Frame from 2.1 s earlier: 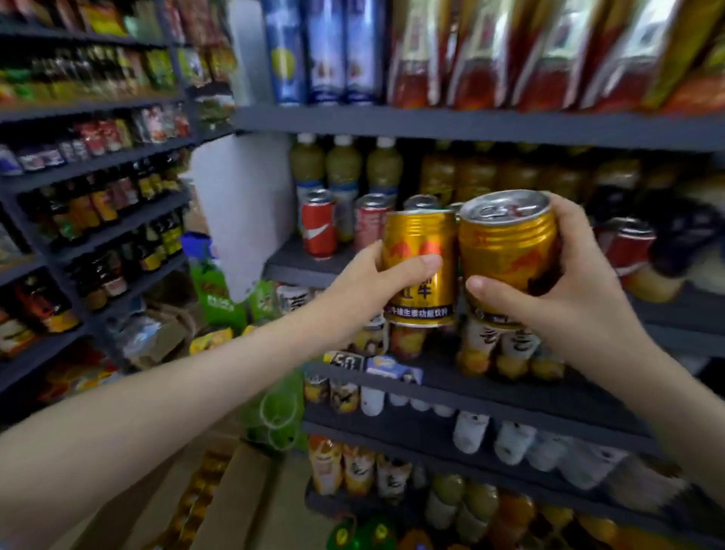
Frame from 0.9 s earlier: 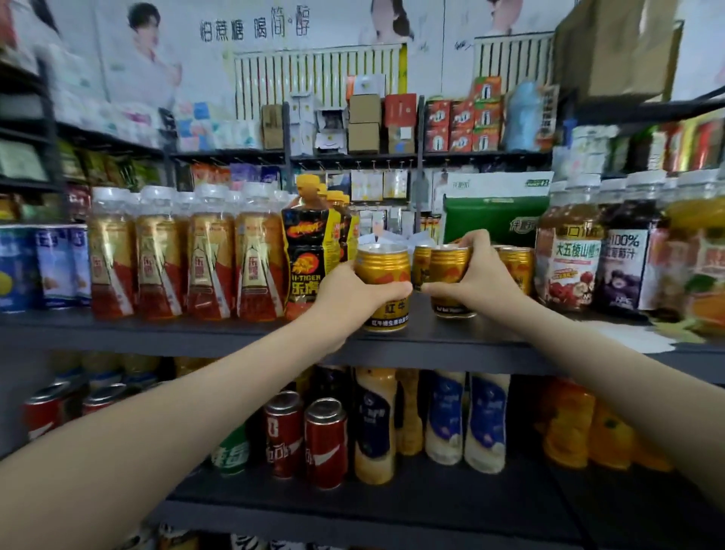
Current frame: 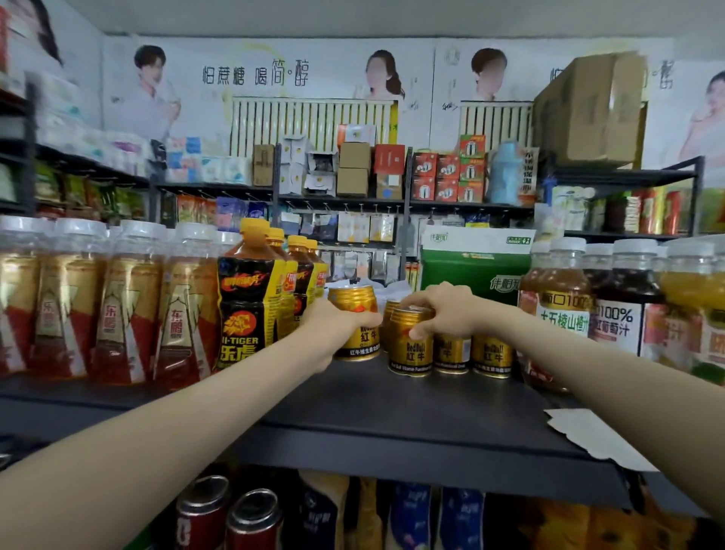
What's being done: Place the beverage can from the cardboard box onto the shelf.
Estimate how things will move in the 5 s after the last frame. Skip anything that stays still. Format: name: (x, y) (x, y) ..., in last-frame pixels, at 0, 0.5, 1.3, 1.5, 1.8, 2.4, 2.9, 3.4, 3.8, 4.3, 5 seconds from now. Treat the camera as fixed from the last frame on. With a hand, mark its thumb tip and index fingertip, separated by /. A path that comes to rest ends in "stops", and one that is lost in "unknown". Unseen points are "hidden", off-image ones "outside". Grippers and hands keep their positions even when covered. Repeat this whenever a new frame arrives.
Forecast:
gold Red Bull can: (355, 322) (362, 322) (367, 333) (367, 330) (370, 324) (367, 326) stops
left hand: (388, 315)/(357, 304) (389, 318)/(361, 307) (369, 327)/(380, 289) (359, 345)/(374, 288) (359, 331)/(364, 286) (368, 328)/(373, 276) (258, 478)/(236, 379) unknown
right hand: (404, 329)/(397, 299) (410, 328)/(391, 299) (404, 346)/(378, 292) (403, 344)/(383, 294) (403, 344)/(384, 295) (412, 344)/(402, 288) (294, 435)/(293, 357) unknown

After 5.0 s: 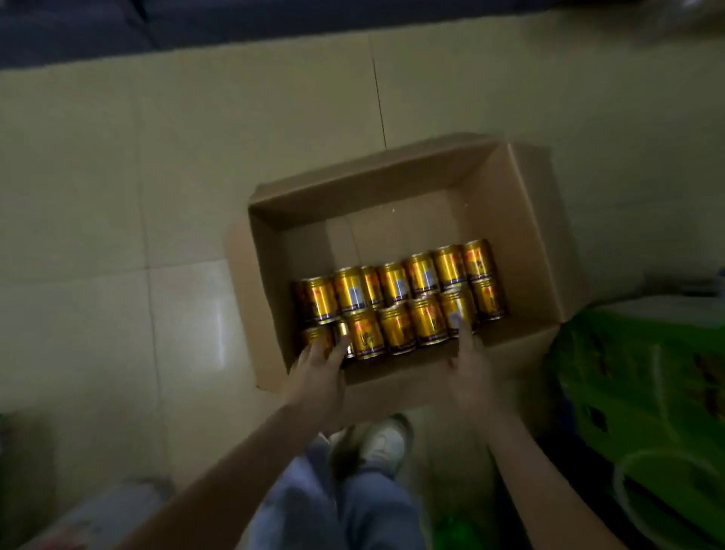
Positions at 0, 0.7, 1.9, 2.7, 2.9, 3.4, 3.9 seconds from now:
gold Red Bull can: (365, 333) (365, 333) (323, 313) hidden hidden hidden hidden
gold Red Bull can: (428, 319) (428, 319) (399, 322) (686, 408) hidden hidden hidden
left hand: (341, 367)/(347, 326) (366, 332)/(366, 294) (339, 313)/(317, 306) unknown
right hand: (445, 365)/(457, 315) (418, 344)/(402, 285) (382, 335)/(403, 300) unknown

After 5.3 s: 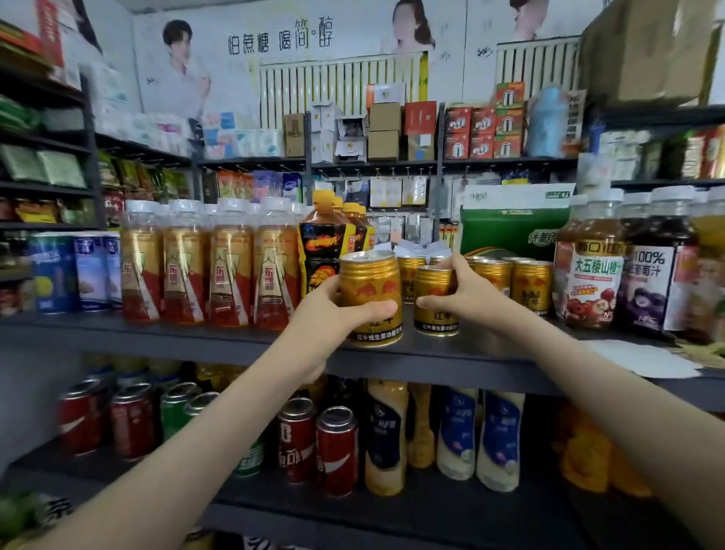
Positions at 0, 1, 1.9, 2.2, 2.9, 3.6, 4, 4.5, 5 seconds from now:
gold Red Bull can: (370, 298) (382, 293) (539, 300) (539, 299) (536, 297) (547, 296) (547, 296) hidden hidden
gold Red Bull can: (436, 301) (448, 287) (452, 287) (452, 287) (452, 287) (452, 287) (452, 287) hidden hidden
left hand: (402, 307)/(379, 277) (407, 295)/(391, 277) (433, 297)/(459, 252) (427, 289)/(457, 252) (454, 298)/(471, 257) (594, 347)/(580, 304) (397, 412)/(393, 361) outside outside
right hand: (416, 298)/(433, 272) (406, 275)/(410, 250) (531, 292)/(526, 256) (537, 297)/(519, 256) (522, 303)/(510, 270) (670, 352)/(637, 327) (413, 421)/(398, 387) outside outside

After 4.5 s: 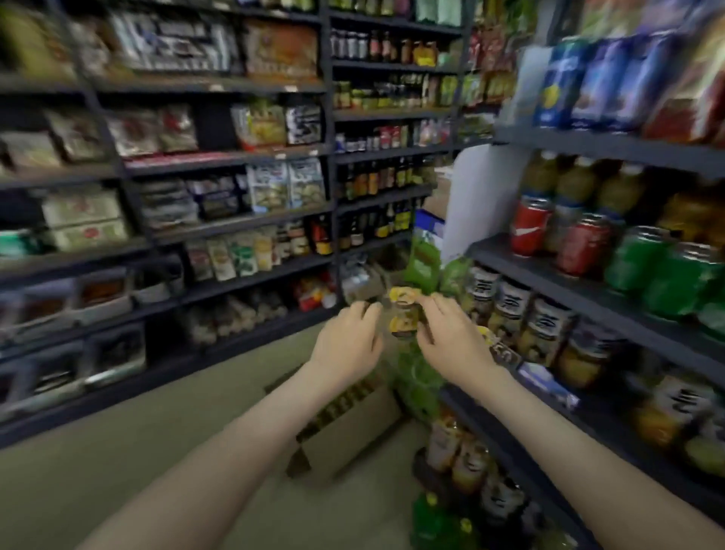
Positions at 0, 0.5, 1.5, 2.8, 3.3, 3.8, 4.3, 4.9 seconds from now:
gold Red Bull can: hidden hidden (318, 426) (316, 394) (299, 291) (351, 202) (520, 200) outside
gold Red Bull can: hidden hidden (348, 398) (338, 381) (314, 269) (364, 185) (554, 187) outside
left hand: (379, 333)/(380, 301) (273, 339)/(269, 326) (302, 433)/(301, 423) (314, 369)/(312, 385) (294, 273)/(296, 279) (324, 196)/(353, 195) (492, 164)/(517, 177) outside
right hand: (420, 324)/(417, 297) (317, 330)/(313, 315) (318, 436)/(321, 412) (330, 379)/(339, 379) (306, 264)/(316, 274) (355, 178)/(367, 179) (536, 173)/(552, 168) outside

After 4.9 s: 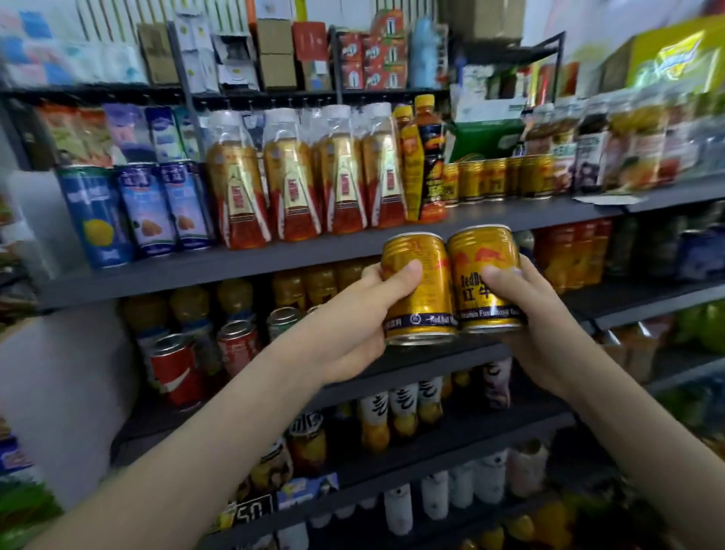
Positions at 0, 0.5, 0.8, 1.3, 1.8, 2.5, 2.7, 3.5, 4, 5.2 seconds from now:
gold Red Bull can: (418, 288) (611, 233) (617, 189) (573, 171) (530, 172) (491, 187) (500, 183) (482, 184) (495, 181) (503, 177)
gold Red Bull can: (487, 279) (677, 215) (674, 175) (609, 153) (559, 166) (524, 183) (521, 183) (506, 183) (511, 182) (518, 178)
left hand: (423, 263)/(415, 262) (685, 204)/(623, 216) (689, 167)/(625, 176) (593, 162)/(573, 160) (541, 165)/(516, 160) (499, 178)/(468, 149) (509, 165)/(495, 140) (490, 173)/(466, 159) (500, 172)/(482, 148) (504, 172)/(493, 147)
right hand: (474, 273)/(468, 250) (705, 198)/(656, 188) (703, 165)/(664, 147) (619, 149)/(609, 122) (567, 165)/(555, 137) (520, 183)/(500, 149) (513, 188)/(490, 153) (510, 185)/(481, 159) (515, 185)/(491, 152) (517, 180)/(508, 144)

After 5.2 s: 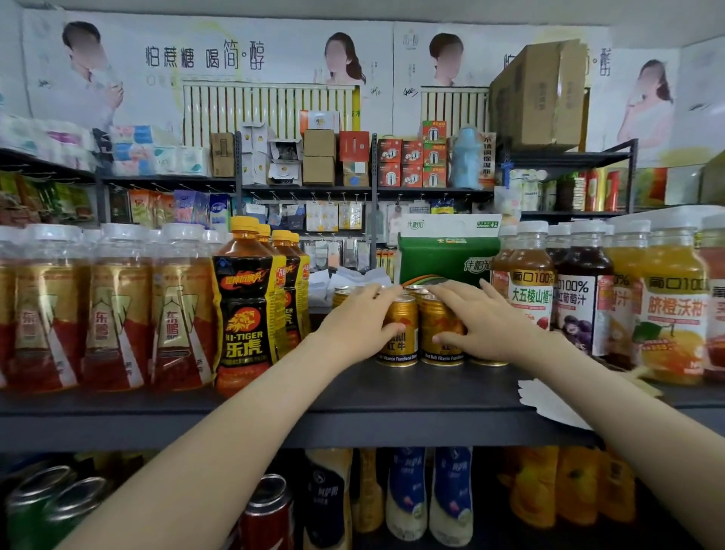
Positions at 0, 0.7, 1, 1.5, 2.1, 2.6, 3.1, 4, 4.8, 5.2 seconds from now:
left hand: (406, 320)/(403, 281) outside unknown
right hand: (430, 334)/(426, 279) outside unknown

